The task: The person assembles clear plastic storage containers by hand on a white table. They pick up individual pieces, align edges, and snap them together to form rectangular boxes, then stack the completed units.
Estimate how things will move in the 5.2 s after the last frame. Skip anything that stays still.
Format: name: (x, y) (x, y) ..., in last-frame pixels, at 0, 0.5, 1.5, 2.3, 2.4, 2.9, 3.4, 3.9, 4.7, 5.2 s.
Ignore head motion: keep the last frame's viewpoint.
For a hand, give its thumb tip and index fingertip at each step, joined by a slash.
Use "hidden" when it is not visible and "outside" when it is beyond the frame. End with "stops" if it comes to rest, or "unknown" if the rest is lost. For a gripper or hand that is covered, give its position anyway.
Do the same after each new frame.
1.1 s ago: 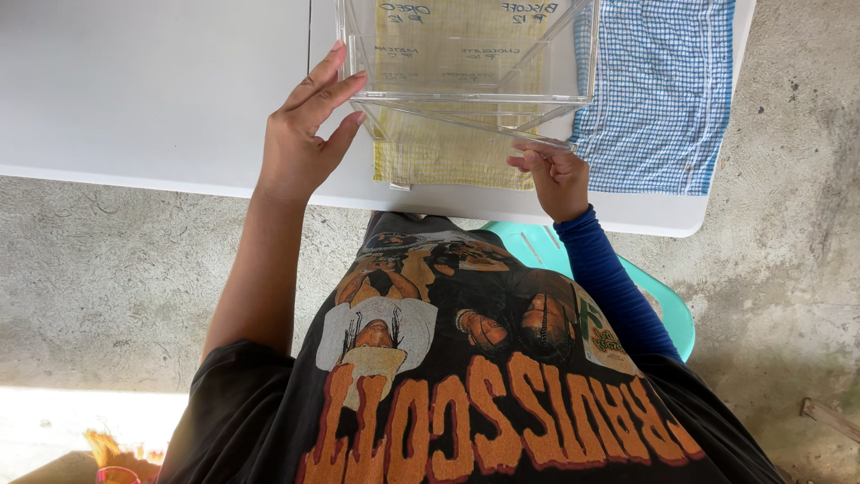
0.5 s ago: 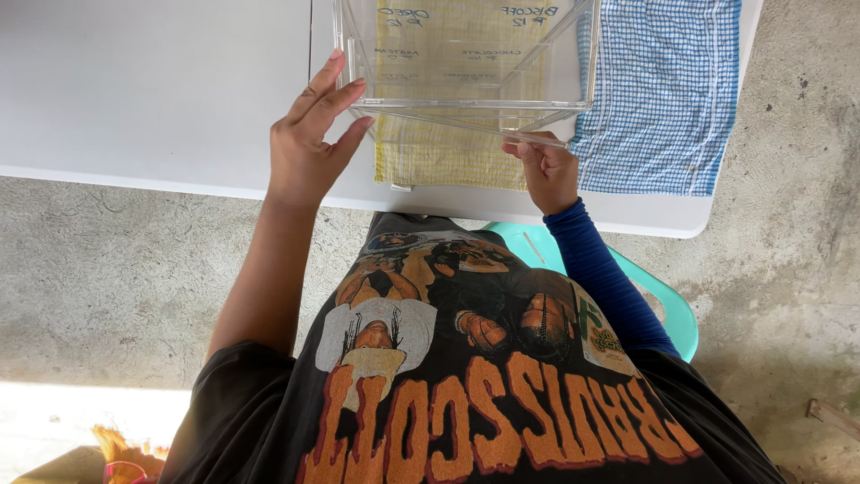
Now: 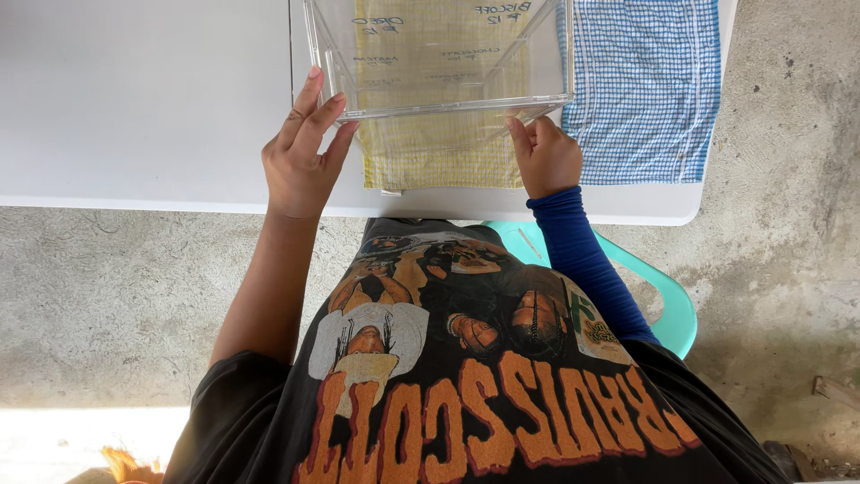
clear plastic display box with handwritten labels: (443, 67) (441, 69) (467, 39) (467, 39) (467, 39) (467, 39) (467, 39) (467, 39) outside outside
flat clear plastic lid panel: (450, 130) (448, 132) (431, 153) (501, 133) (520, 127) (556, 98) (518, 110) (545, 99) (682, 133) (676, 149)
left hand: (354, 120)/(338, 102) (355, 122)/(335, 101) (362, 145)/(335, 135) (405, 166)/(403, 154) (400, 167)/(397, 156) (396, 158)/(412, 161) (407, 163)/(415, 150) (414, 169)/(422, 161) (516, 61)/outside (498, 56)/outside
right hand: (512, 122)/(531, 143) (505, 142)/(516, 134) (495, 165)/(505, 155) (594, 131)/(600, 108) (610, 125)/(618, 104) (623, 133)/(616, 136) (573, 153)/(566, 158) (612, 141)/(584, 152) (735, 184)/(694, 184) (736, 190)/(702, 201)

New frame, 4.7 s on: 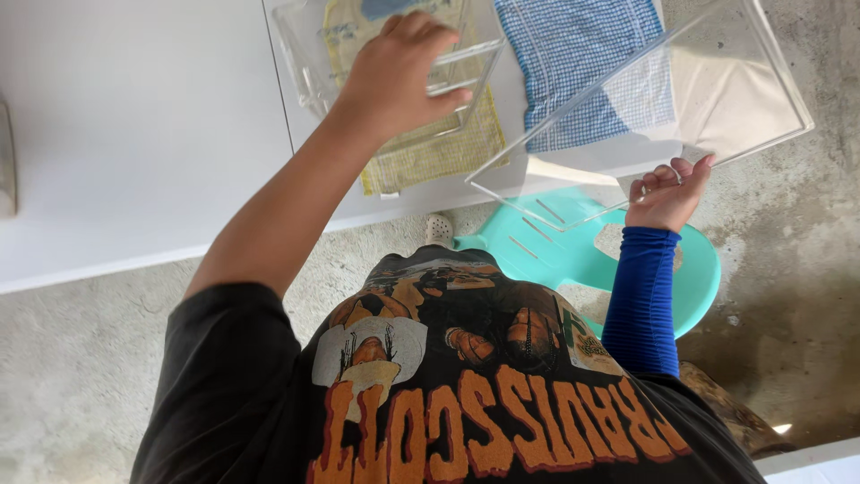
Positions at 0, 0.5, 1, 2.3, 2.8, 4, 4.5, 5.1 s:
clear plastic display box with handwritten labels: (390, 78) (375, 85) (359, 64) (441, 154) (368, 192) (375, 128) (378, 114) (382, 109)
flat clear plastic lid panel: (648, 124) (646, 140) (624, 112) (561, 128) stops
left hand: (461, 101)/(450, 42) (444, 99)/(455, 16) outside (212, 185)/(243, 120) (265, 129)/(224, 15) (352, 187)/(293, 129) (226, 141)/(234, 98) (241, 134)/(239, 98)
right hand: (717, 161)/(677, 168) (722, 165)/(692, 181) (686, 140)/(658, 145) (622, 113)/(600, 10) (542, 123)/(535, 1) (487, 177)/(503, 146) (325, 201)/(299, 156) (314, 205)/(273, 171)

